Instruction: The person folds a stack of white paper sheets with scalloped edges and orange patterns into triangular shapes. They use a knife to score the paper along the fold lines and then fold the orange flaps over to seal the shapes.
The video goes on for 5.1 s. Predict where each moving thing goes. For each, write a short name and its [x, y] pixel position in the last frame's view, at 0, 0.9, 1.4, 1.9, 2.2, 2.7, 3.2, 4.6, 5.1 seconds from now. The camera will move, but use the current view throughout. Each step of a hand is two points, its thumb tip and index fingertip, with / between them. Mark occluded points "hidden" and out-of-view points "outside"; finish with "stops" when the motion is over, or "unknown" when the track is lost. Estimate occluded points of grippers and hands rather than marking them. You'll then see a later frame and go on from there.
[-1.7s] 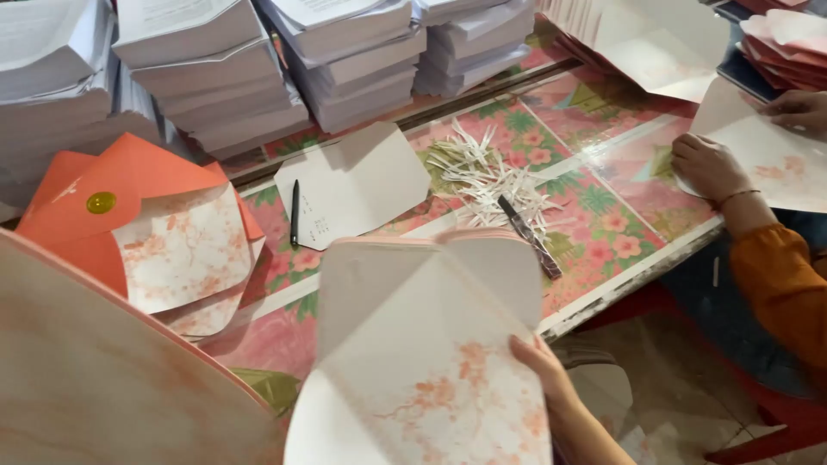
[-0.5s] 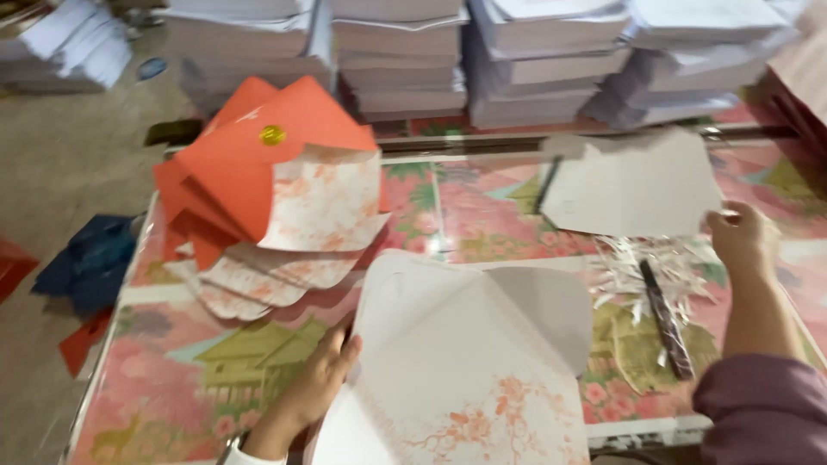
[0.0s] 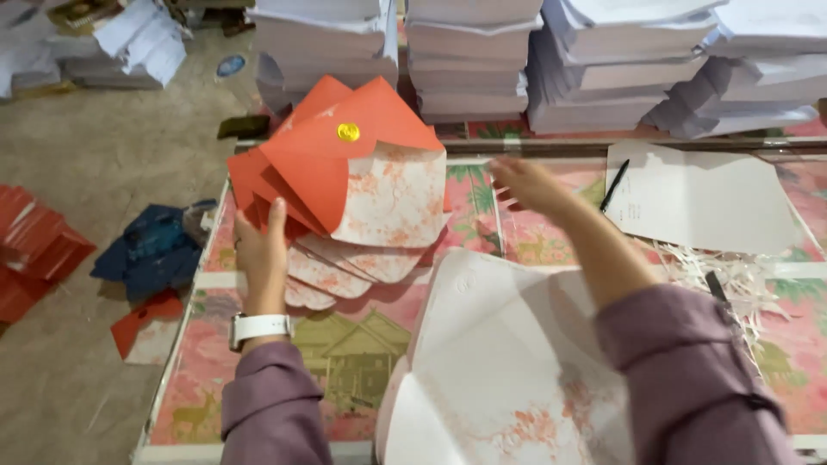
stack of white envelope blanks with orange floral print: [504, 368] [504, 368] [504, 368] [520, 382] [566, 364] [566, 371] [543, 308] [511, 310] [501, 310]
pile of orange envelopes with gold seals: [342, 187] [297, 183] stops
left hand: [289, 203]/[242, 214] [254, 181]/[235, 172] [332, 307]/[309, 263] [411, 346]/[405, 311] [441, 266]/[423, 234] [367, 289]/[369, 285] [457, 273]/[423, 255] [516, 218]/[485, 188] [517, 219]/[488, 187]
right hand: [496, 164]/[501, 160] [484, 171]/[471, 160] [678, 321]/[696, 274] [634, 349]/[627, 342] [694, 361]/[701, 338] [659, 348]/[660, 330] [605, 365]/[621, 396] [511, 174]/[520, 170] [486, 189]/[499, 193]

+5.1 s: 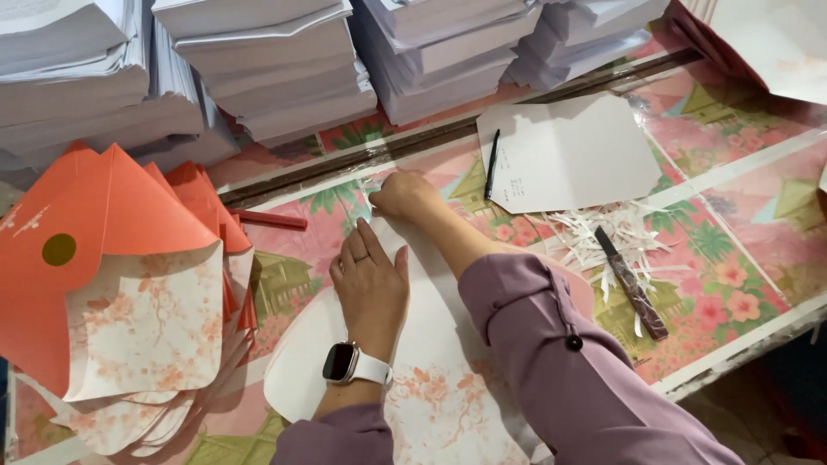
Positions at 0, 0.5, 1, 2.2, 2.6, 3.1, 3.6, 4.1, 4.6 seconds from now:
stack of white envelope blanks with orange floral print: [420, 349] [427, 368] [435, 376] [386, 231] [397, 230] [400, 242] stops
left hand: [405, 249]/[360, 223] [428, 289]/[372, 250] [433, 311]/[380, 273] [385, 188]/[334, 156] [385, 192]/[335, 160] [384, 211]/[354, 182] [390, 221]/[360, 198] [387, 217]/[359, 182] [391, 220]/[362, 183]
right hand: [367, 207]/[384, 203] [377, 191]/[390, 200] [372, 199]/[397, 212] [318, 62]/[349, 84] [387, 129]/[388, 116] [402, 190]/[412, 160] [405, 199]/[415, 171] [408, 195]/[419, 165] [410, 190]/[418, 162]

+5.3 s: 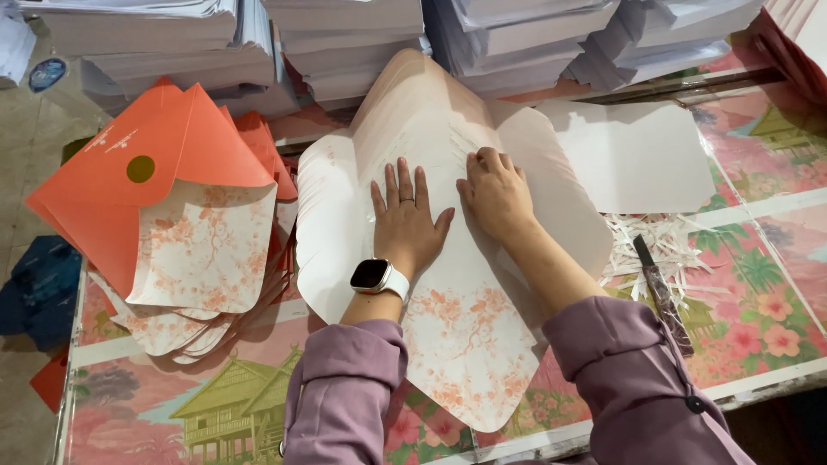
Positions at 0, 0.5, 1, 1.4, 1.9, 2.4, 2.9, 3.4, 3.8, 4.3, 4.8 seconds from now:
stack of white envelope blanks with orange floral print: [450, 232] [453, 239] [453, 243] [449, 245] [451, 247] [448, 247] [450, 247] [452, 257] [450, 255] [449, 258] [452, 265]
left hand: [454, 206]/[419, 172] [455, 216]/[421, 181] [447, 220]/[421, 192] [441, 225]/[422, 201] [434, 190]/[407, 155] [435, 196]/[405, 164] [436, 204]/[405, 173] [440, 212]/[407, 182] [440, 219]/[408, 188] [441, 224]/[409, 193] [443, 227]/[411, 196]
right hand: [461, 184]/[472, 159] [463, 191]/[473, 167] [463, 200]/[473, 176] [456, 203]/[470, 182] [457, 205]/[468, 186] [460, 180]/[475, 152] [458, 187]/[475, 162] [465, 180]/[475, 157] [466, 181]/[476, 157] [465, 184]/[477, 157] [464, 172]/[474, 144]

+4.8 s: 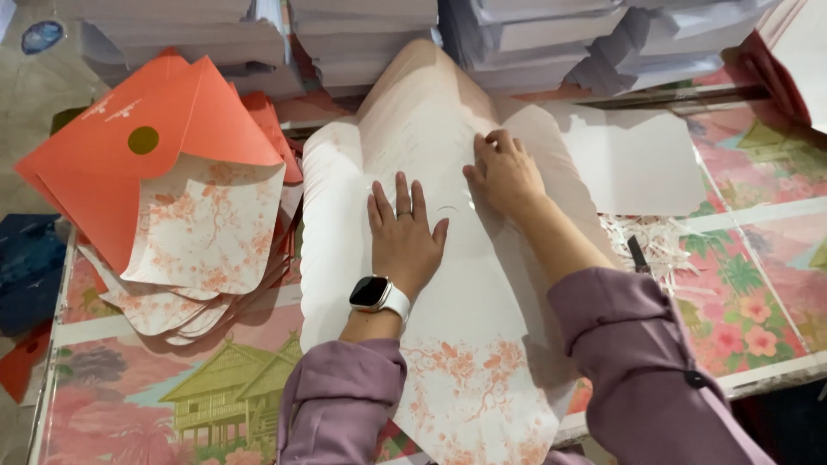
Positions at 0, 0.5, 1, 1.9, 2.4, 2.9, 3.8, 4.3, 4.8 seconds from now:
left hand: [447, 219]/[416, 187] [446, 219]/[415, 188] [450, 238]/[418, 206] [454, 256]/[421, 219] [455, 261]/[421, 223] [455, 263]/[422, 226] [460, 288]/[426, 247] [463, 299]/[428, 255] [464, 281]/[441, 241]
right hand: [468, 167]/[479, 140] [464, 166]/[477, 137] [462, 183]/[478, 155] [463, 181]/[477, 155] [463, 168]/[478, 140] [458, 162]/[476, 138] [455, 165]/[476, 141] [434, 226]/[435, 197] [483, 167]/[484, 162]

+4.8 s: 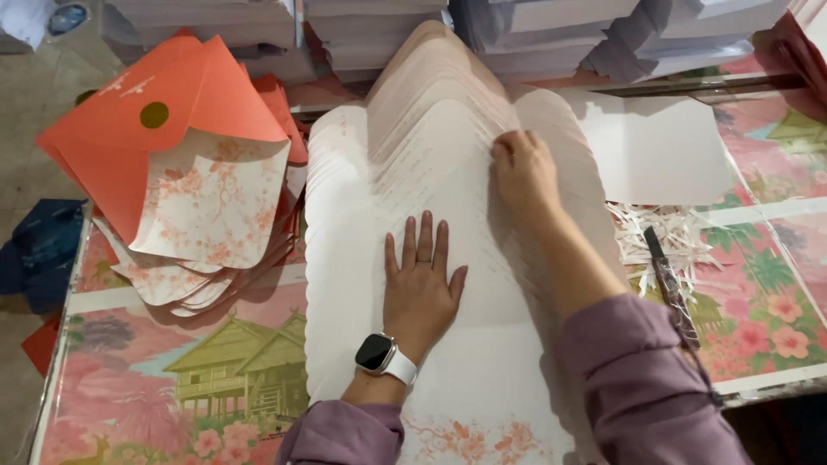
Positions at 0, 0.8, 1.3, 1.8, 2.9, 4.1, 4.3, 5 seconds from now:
stack of white envelope blanks with orange floral print: [459, 258] [457, 258] [460, 267] [461, 264] [452, 264] [466, 286] [468, 291] [469, 304]
knife with dark patterned handle: [671, 287] [671, 287] [671, 287] [671, 287] [671, 287] [671, 287] [671, 287] [651, 271]
left hand: [466, 266]/[444, 225] [466, 271]/[445, 230] [469, 284]/[449, 243] [471, 288]/[450, 245] [473, 301]/[450, 253] [477, 313]/[454, 266] [479, 315]/[459, 273] [525, 397]/[522, 347]
right hand: [492, 151]/[493, 147] [482, 139]/[490, 151] [486, 157]/[492, 144] [495, 152]/[498, 136] [480, 147]/[486, 125] [650, 146]/[641, 140] [678, 261]/[686, 259] [697, 265]/[700, 236]

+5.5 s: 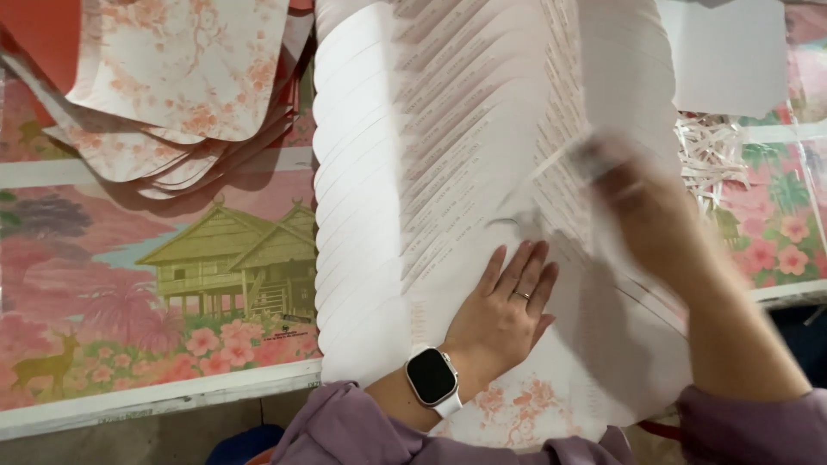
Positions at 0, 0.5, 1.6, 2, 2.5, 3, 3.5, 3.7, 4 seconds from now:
stack of white envelope blanks with orange floral print: [498, 207] [485, 200] [494, 207] [495, 200] [482, 202] [492, 173] [490, 168] [495, 171] [495, 175]
knife with dark patterned handle: [601, 161] [754, 245] [576, 141] [505, 200] [639, 32] [489, 106] [461, 47] outside [528, 116]
left hand: [554, 315]/[556, 264] [554, 319]/[562, 265] [556, 322]/[567, 276] [556, 320]/[567, 278] [547, 276]/[526, 238] [523, 242]/[531, 203] [523, 246]/[530, 201] stops
right hand: [633, 183]/[638, 171] [748, 173]/[750, 142] [560, 143]/[547, 83] [476, 212]/[443, 152] [608, 31]/[592, 4] [469, 113]/[428, 69] [444, 56]/outside outside [509, 112]/[473, 63]

